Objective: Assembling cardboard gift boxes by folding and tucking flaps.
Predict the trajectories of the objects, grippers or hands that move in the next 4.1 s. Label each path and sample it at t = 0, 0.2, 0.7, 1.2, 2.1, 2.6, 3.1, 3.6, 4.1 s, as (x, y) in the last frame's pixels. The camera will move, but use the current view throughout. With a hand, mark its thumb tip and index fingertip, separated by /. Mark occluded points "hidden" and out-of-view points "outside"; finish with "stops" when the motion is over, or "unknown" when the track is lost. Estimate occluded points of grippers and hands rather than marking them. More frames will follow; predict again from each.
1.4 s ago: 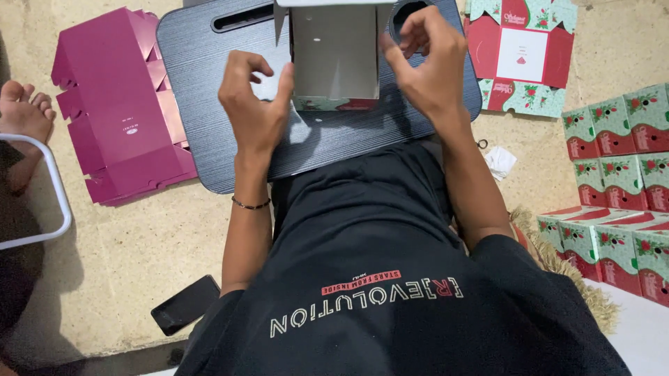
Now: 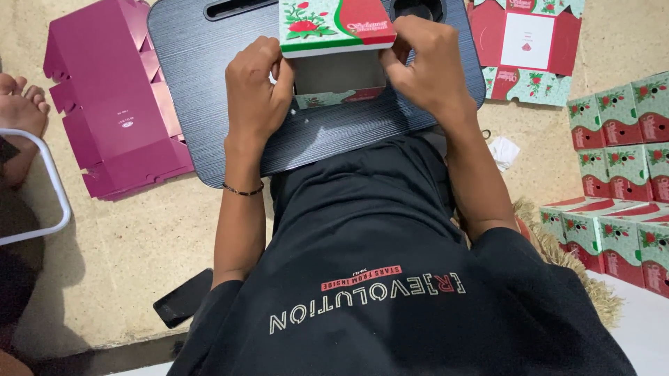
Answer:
left hand: (283, 54)/(274, 76) (279, 55)/(271, 75) (294, 78)/(279, 73) (287, 66)/(291, 55) (289, 70)/(293, 64) (287, 68)/(283, 55) (292, 79)/(297, 75) (287, 79)/(276, 42) (293, 78)/(274, 41)
right hand: (380, 44)/(394, 46) (379, 47)/(394, 50) (380, 69)/(396, 48) (386, 52)/(388, 44) (374, 69)/(379, 65) (375, 73)/(379, 69) (378, 71)/(379, 76) outside (330, 86)/(343, 26)

